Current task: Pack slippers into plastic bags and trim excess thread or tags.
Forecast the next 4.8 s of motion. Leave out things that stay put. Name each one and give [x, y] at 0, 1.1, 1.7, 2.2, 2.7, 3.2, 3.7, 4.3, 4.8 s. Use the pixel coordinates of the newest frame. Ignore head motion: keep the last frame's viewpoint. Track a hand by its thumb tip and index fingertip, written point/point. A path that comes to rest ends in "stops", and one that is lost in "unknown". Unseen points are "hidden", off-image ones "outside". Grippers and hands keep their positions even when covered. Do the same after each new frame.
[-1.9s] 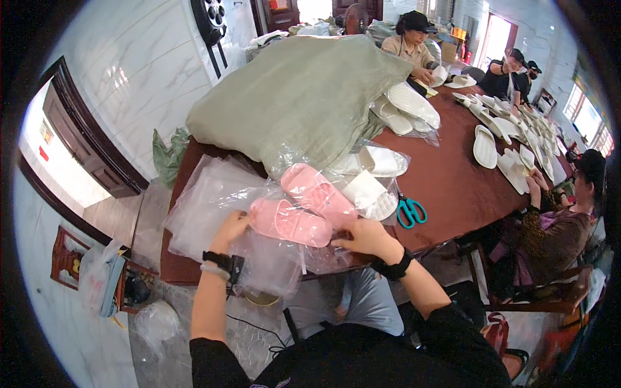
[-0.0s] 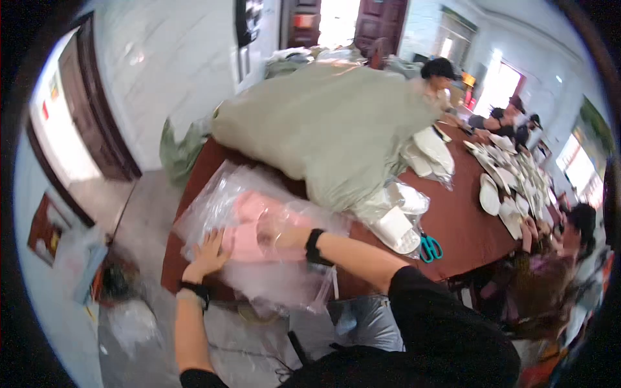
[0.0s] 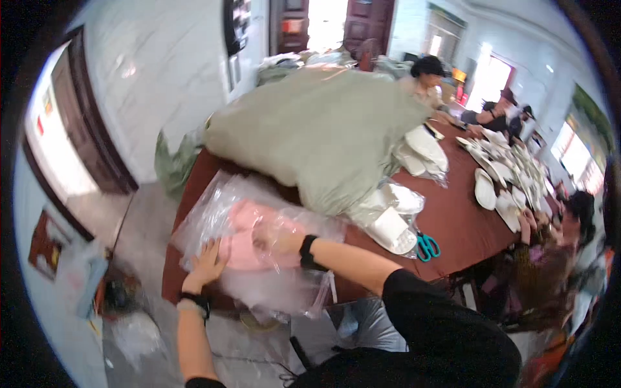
pink slipper: [250, 253] [321, 277] [336, 276] [332, 275] [328, 275] [339, 275] [339, 275] [339, 275] [317, 271]
pink slipper: [264, 220] [354, 247] [366, 248] [366, 248] [366, 248] [366, 248] [366, 248] [357, 254] [440, 237]
teal-handled scissors: [425, 244] [425, 244] [415, 246] [448, 288] [377, 286] [407, 283] [435, 252] [430, 251] [430, 251]
left hand: [224, 258]/[218, 237] [282, 302]/[271, 271] [350, 283]/[351, 268] [294, 250]/[289, 242] [298, 240]/[291, 238] [193, 244]/[194, 244] [245, 334]/[241, 331] [282, 314]/[284, 304] [293, 238]/[289, 234]
right hand: [260, 256]/[254, 249] [335, 273]/[333, 263] [413, 250]/[425, 238] [452, 295]/[449, 276] [371, 279]/[365, 295] [401, 282]/[395, 277] [435, 253]/[431, 238] [335, 238]/[337, 233] [441, 260]/[446, 244]

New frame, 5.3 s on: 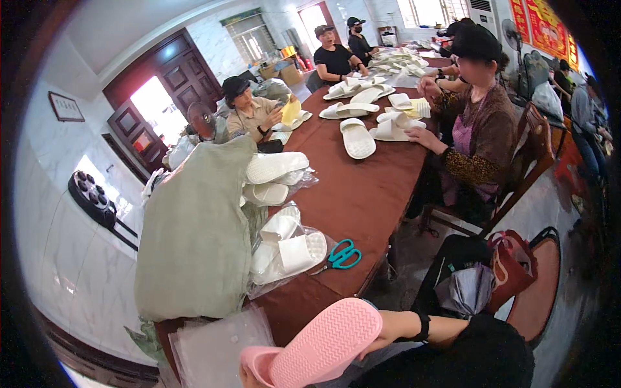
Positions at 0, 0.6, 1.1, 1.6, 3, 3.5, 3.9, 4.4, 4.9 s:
pink slipper: [266, 366] [277, 363] [307, 276] [317, 133] stops
pink slipper: [325, 344] [324, 340] [317, 265] [317, 131] stops
white slipper: [291, 257] [291, 257] [291, 257] [284, 264] [300, 329] [304, 328] [305, 324] [301, 322] [311, 330]
white slipper: [278, 228] [278, 228] [278, 228] [277, 233] [288, 284] [276, 287] [277, 285] [267, 294] [282, 302]
clear plastic bag: [285, 247] [285, 247] [285, 247] [278, 253] [270, 303] [273, 315] [275, 313] [271, 322] [228, 342]
left hand: [263, 371]/[253, 355] [266, 383]/[265, 365] [289, 377]/[276, 364] [302, 385]/[290, 376] [215, 310]/[215, 308] [224, 334]/[220, 333] [224, 317]/[226, 321] [232, 308]/[239, 304] [186, 339]/[191, 338]
right hand: [361, 359]/[344, 347] [373, 328]/[347, 296] [351, 248]/[338, 254] [296, 249]/[310, 238] [245, 240]/[231, 237] [318, 305]/[326, 292] [303, 312]/[283, 295] [281, 313]/[272, 302] [316, 314]/[293, 309]

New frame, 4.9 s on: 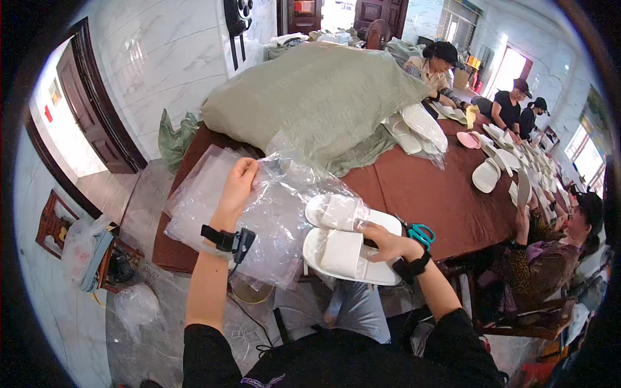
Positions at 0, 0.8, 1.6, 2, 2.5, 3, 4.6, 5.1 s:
teal-handled scissors: [418, 234] [418, 234] [418, 234] [417, 238] [420, 237] [406, 238] [409, 212] [416, 219]
white slipper: [349, 257] [345, 187] [320, 234] [317, 242] [318, 251] [303, 247] [316, 245] [316, 245]
white slipper: [351, 215] [361, 107] [294, 191] [322, 204] stops
clear plastic bag: [296, 199] [254, 216] [241, 217] [243, 219] [240, 207] stops
left hand: [256, 161]/[260, 165] [201, 195]/[198, 188] [243, 238]/[237, 198] [252, 233]/[247, 195] [312, 232]/[307, 218] [278, 208]/[268, 206] [219, 313]/[220, 316] [256, 311]/[257, 303]
right hand: [368, 250]/[358, 229] [381, 173]/[383, 151] [334, 213]/[326, 200] [410, 224]/[413, 211] [420, 243]/[429, 232] [406, 240]/[397, 231] [405, 223]/[407, 208] [319, 198]/[313, 194]

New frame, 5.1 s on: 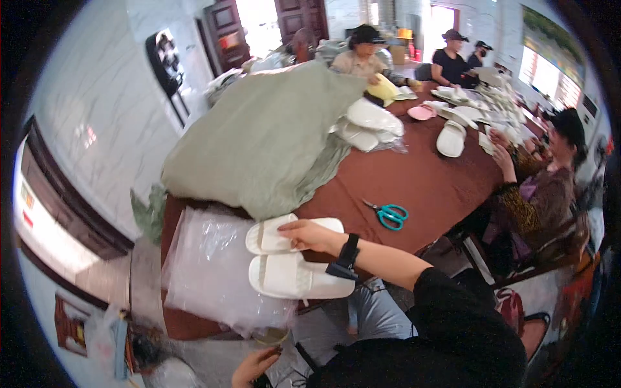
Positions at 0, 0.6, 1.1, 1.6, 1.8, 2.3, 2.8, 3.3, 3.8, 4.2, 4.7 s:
white slipper: [300, 277] [297, 278] [280, 284] [317, 300] [323, 301] [431, 115] [449, 120] stops
white slipper: [291, 236] [390, 242] [351, 283] [376, 296] [379, 295] [439, 130] [448, 118] stops
pair of white slippers: [374, 117] [374, 117] [374, 117] [374, 117] [374, 117] [374, 117] [372, 119] [362, 114] [348, 238] [337, 255] [337, 256]
clear plastic bag: [376, 123] [376, 123] [376, 123] [376, 123] [376, 123] [376, 123] [372, 122] [366, 108] [335, 207] [321, 247] [322, 248]
left hand: [273, 354]/[272, 346] [246, 271]/[246, 272] [253, 298]/[247, 286] [284, 307]/[293, 299] [283, 311]/[292, 308] [269, 296]/[256, 281] [283, 302]/[265, 284] [277, 301]/[258, 284] [271, 271]/[267, 254] [245, 276]/[235, 261] [261, 245]/[259, 247]
right hand: [285, 233]/[279, 230] [405, 245]/[397, 251] [380, 276]/[366, 282] [400, 277]/[381, 285] [421, 269]/[396, 272] [448, 155]/[435, 150] [367, 120]/[368, 116] [398, 124]/[396, 124] [396, 181]/[386, 181] [385, 236]/[381, 229] [373, 232]/[367, 216]

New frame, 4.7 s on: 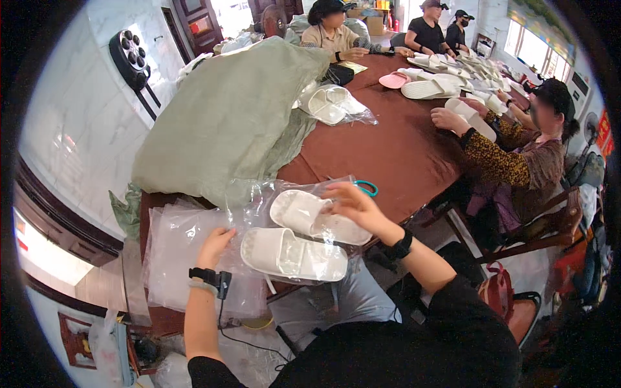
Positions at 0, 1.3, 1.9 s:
pair of white slippers: [307, 236] [291, 231] [237, 227]
clear plastic bag: [291, 228] [231, 208] [196, 257]
left hand: [234, 229]/[234, 231] [180, 230]/[180, 227] [175, 246]/[173, 246]
right hand: [340, 210]/[333, 193] [325, 241]/[325, 241] [259, 246]/[253, 245]

